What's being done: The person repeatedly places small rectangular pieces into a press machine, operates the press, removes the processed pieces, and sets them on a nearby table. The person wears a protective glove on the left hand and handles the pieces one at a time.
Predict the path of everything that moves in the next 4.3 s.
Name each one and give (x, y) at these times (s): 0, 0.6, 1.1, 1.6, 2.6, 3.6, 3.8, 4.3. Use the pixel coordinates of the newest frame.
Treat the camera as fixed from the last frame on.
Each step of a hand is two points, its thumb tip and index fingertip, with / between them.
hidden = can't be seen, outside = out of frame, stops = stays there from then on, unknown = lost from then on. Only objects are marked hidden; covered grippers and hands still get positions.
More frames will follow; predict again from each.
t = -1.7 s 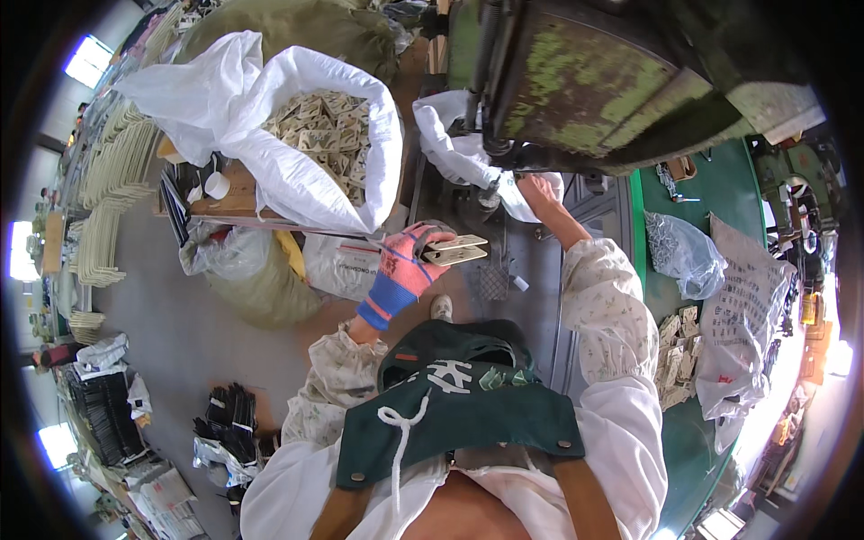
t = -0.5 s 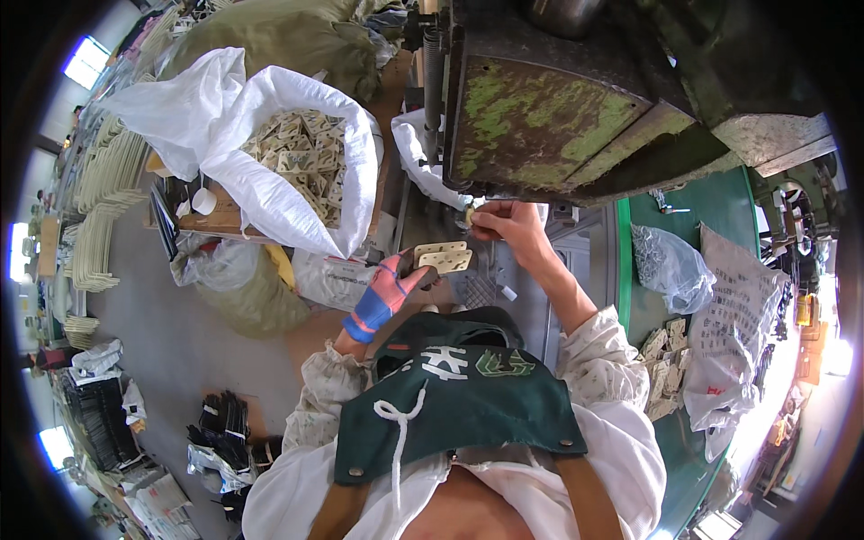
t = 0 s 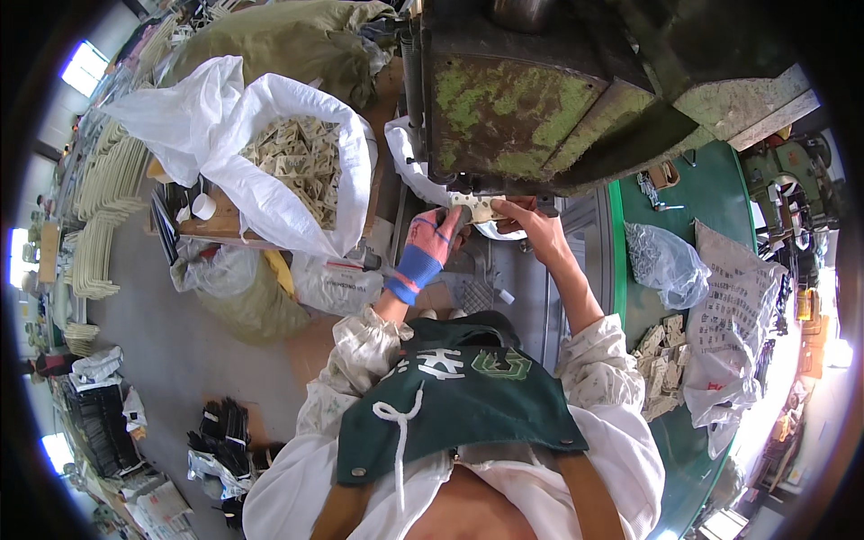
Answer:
left hand: (458, 218)/(460, 219) (452, 207)/(464, 218) (441, 206)/(450, 220) (441, 210)/(446, 224) (444, 209)/(450, 225) (448, 209)/(454, 227) stops
right hand: (496, 204)/(500, 199) (498, 197)/(495, 187) (490, 209)/(491, 206) (513, 202)/(511, 198) (515, 205)/(514, 198) (487, 203)/(499, 198) (476, 208)/(478, 204) (506, 206)/(501, 210)

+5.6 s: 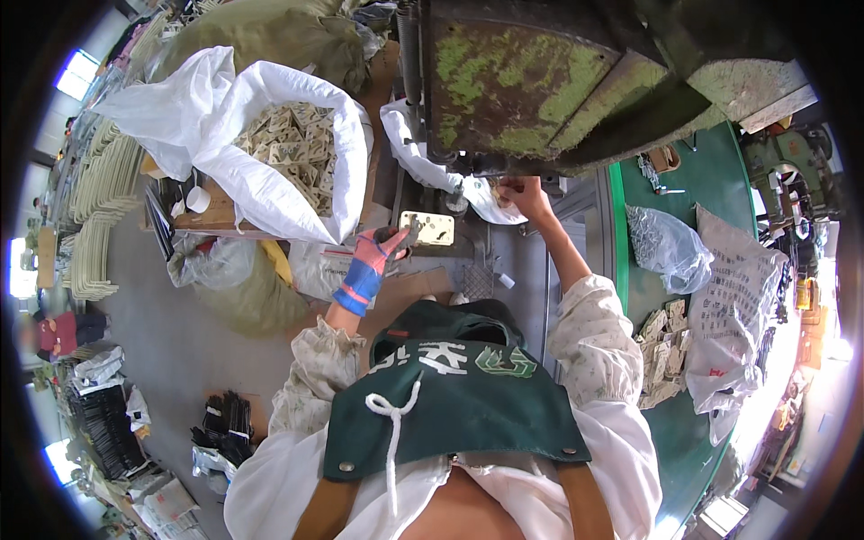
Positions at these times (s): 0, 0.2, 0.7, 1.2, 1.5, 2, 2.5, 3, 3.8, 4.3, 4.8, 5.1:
cream perforated metal bracket: (428, 228) (433, 224) (432, 220) (426, 215) (446, 216) (398, 209) (430, 202) (439, 191) (448, 196) (445, 194) (447, 196) (453, 194)
small brass piece: hidden (498, 190) (504, 189) (469, 217) (453, 240) (464, 232) (474, 224) (482, 218) (482, 197) hidden hidden hidden
left hand: (400, 234)/(409, 232) (407, 231)/(409, 225) (408, 224)/(404, 226) (397, 223)/(406, 228) (417, 233)/(433, 240) (379, 232)/(403, 232) (413, 229)/(421, 212) (414, 197)/(421, 211) (421, 202)/(430, 208) (430, 200)/(432, 209) stops
right hand: (498, 188)/(500, 186) (497, 186)/(498, 181) (511, 179)/(505, 184) (480, 218)/(480, 216) (454, 247)/(452, 240) (470, 194)/(474, 196) (487, 183)/(489, 175) (490, 217)/(484, 204) (490, 197)/(488, 187) (473, 210)/(464, 192) (483, 203)/(479, 187) (479, 196)/(480, 195)

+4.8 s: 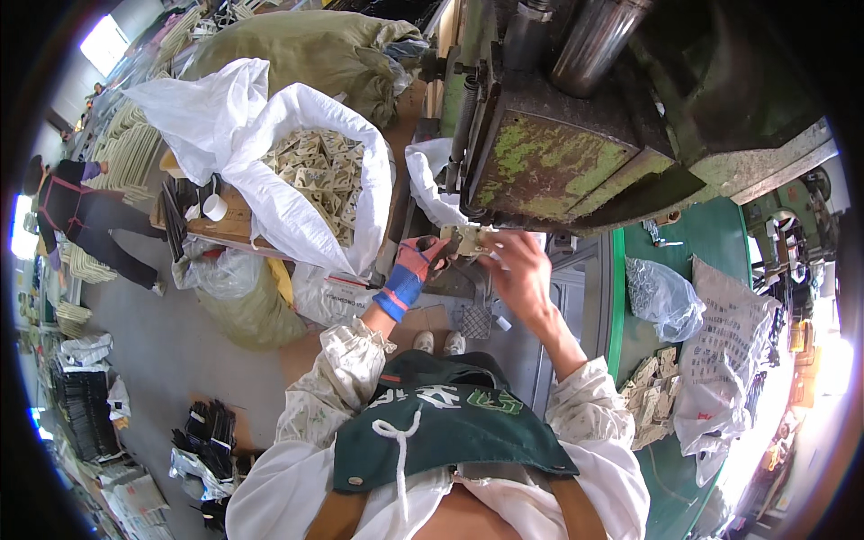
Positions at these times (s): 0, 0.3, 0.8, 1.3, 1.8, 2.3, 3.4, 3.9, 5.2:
cream perforated metal bracket: (466, 240) (471, 239) (468, 238) (470, 236) (473, 236) (478, 234) (476, 236) (478, 236) (490, 234)
left hand: (446, 240)/(448, 248) (445, 236)/(450, 247) (447, 241)/(446, 247) (439, 244)/(443, 233) (435, 248)/(442, 228) (447, 241)/(462, 229) (453, 237)/(450, 239) (452, 236)/(447, 237) (464, 234)/(464, 238)
right hand: (499, 251)/(497, 236) (495, 244)/(496, 242) (484, 247)/(492, 244) (481, 245)/(492, 242) (481, 245)/(496, 250) (497, 236)/(515, 245) (504, 241)/(503, 241) (502, 242)/(503, 245) (516, 235)/(516, 236)

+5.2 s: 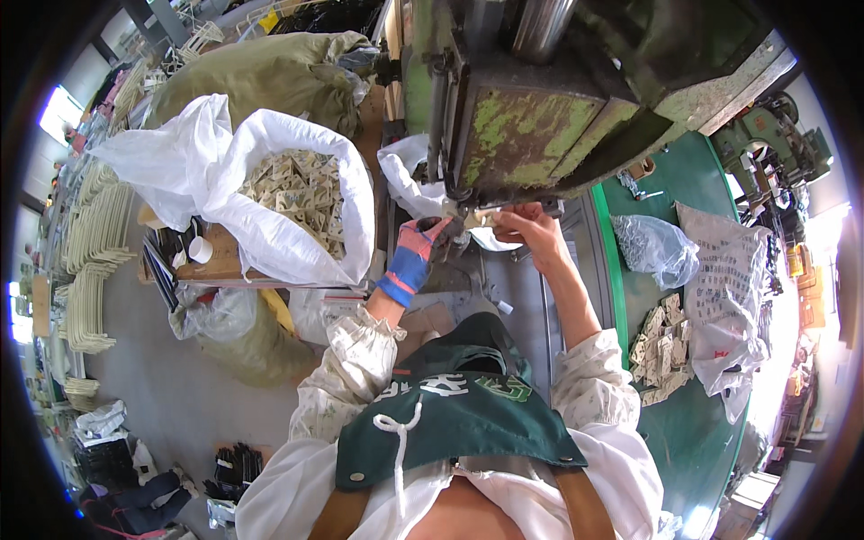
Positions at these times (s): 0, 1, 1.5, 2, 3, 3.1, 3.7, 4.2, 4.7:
cream perforated metal bracket: (475, 219) (469, 224) (436, 223) (523, 254) (650, 308) stops
cream perforated metal bracket: hidden hidden hidden hidden (538, 287) (513, 282) (462, 283) (486, 280) (486, 270)
small brass piece: hidden hidden hidden hidden hidden hidden hidden (489, 242) (472, 249)
left hand: (450, 224)/(451, 228) (445, 230)/(446, 233) (398, 233)/(411, 230) (385, 249)/(385, 236) (533, 287)/(530, 269) (512, 287)/(503, 274) (451, 288)/(444, 279) (467, 281)/(468, 269) (467, 276)/(468, 261)
right hand: (501, 214)/(500, 216) (496, 223)/(498, 222) (516, 254)/(515, 244) (650, 319)/(655, 328) (549, 272)/(546, 279) (529, 245)/(528, 246) (490, 233)/(484, 231) (496, 235)/(489, 236) (483, 258)/(479, 256)

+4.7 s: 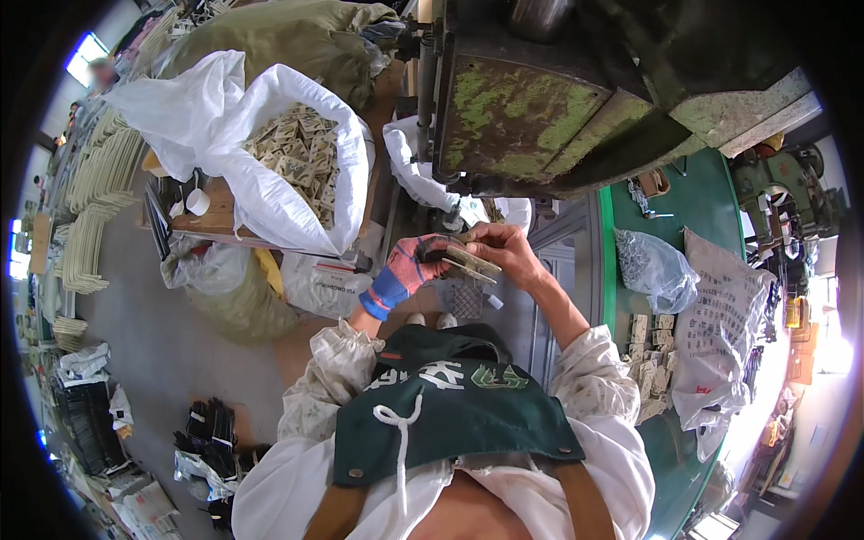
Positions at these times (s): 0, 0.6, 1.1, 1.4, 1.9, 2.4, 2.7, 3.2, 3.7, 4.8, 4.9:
cream perforated metal bracket: (471, 262) (441, 262) (441, 235) (470, 210) (474, 211) (471, 214) (464, 213) (466, 213) (477, 211) (451, 233) (436, 239)
small brass piece: (460, 238) (453, 215) (459, 213) hidden hidden hidden hidden hidden hidden hidden hidden
left hand: (451, 265)/(454, 249) (422, 266)/(417, 239) (418, 234)/(422, 223) (442, 210)/(442, 207) (450, 218)/(446, 216) (445, 208)/(448, 226) (447, 211)/(449, 229) (448, 207)/(450, 227) (457, 214)/(455, 224) (427, 230)/(422, 234) (414, 241)/(411, 245)
right hand: (470, 249)/(467, 246) (458, 212)/(462, 217) (479, 213)/(482, 218) (502, 206)/(508, 191) (503, 203)/(502, 202) (495, 227)/(490, 221) (478, 215)/(480, 207) (475, 207)/(475, 204) (499, 208)/(501, 206) (495, 212)/(495, 211) (491, 216)/(492, 219)

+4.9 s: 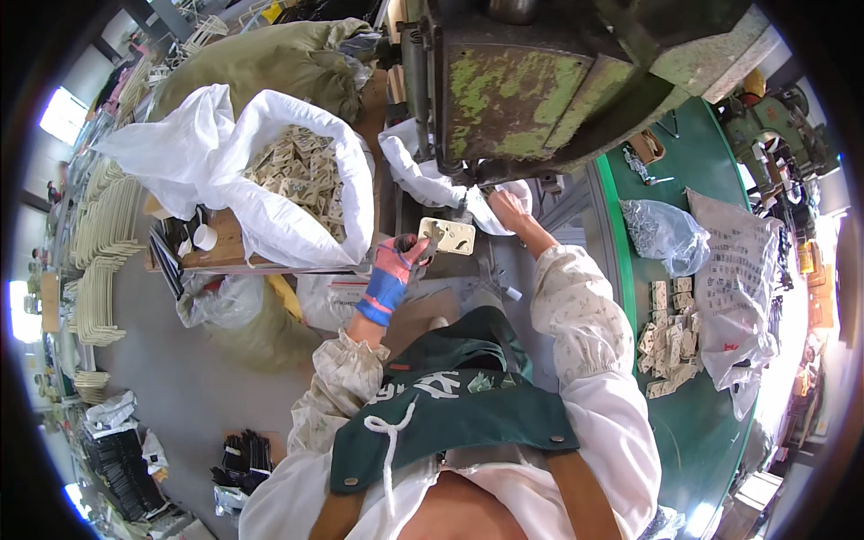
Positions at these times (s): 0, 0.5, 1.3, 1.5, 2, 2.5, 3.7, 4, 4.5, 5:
cream perforated metal bracket: (447, 236) (439, 238) (446, 231) (430, 226) (423, 218) (425, 209) (450, 211) (456, 210) stops
small brass piece: hidden hidden (499, 203) (474, 205) (471, 199) (466, 203) (467, 210) hidden hidden hidden
left hand: (426, 241)/(423, 246) (420, 243)/(418, 244) (422, 236)/(426, 246) (413, 239)/(416, 248) (402, 229)/(408, 239) (405, 220)/(414, 228) (437, 219)/(439, 225) (438, 218)/(438, 223) (438, 214)/(440, 212) (434, 213)/(431, 220)
right hand: (496, 208)/(497, 210) (501, 198)/(500, 194) (503, 202)/(502, 204) (484, 205)/(483, 207) (482, 195)/(483, 197) (477, 200)/(481, 203) (476, 203)/(473, 200) (482, 199)/(486, 200) (474, 205)/(479, 203) (464, 211)/(481, 214)

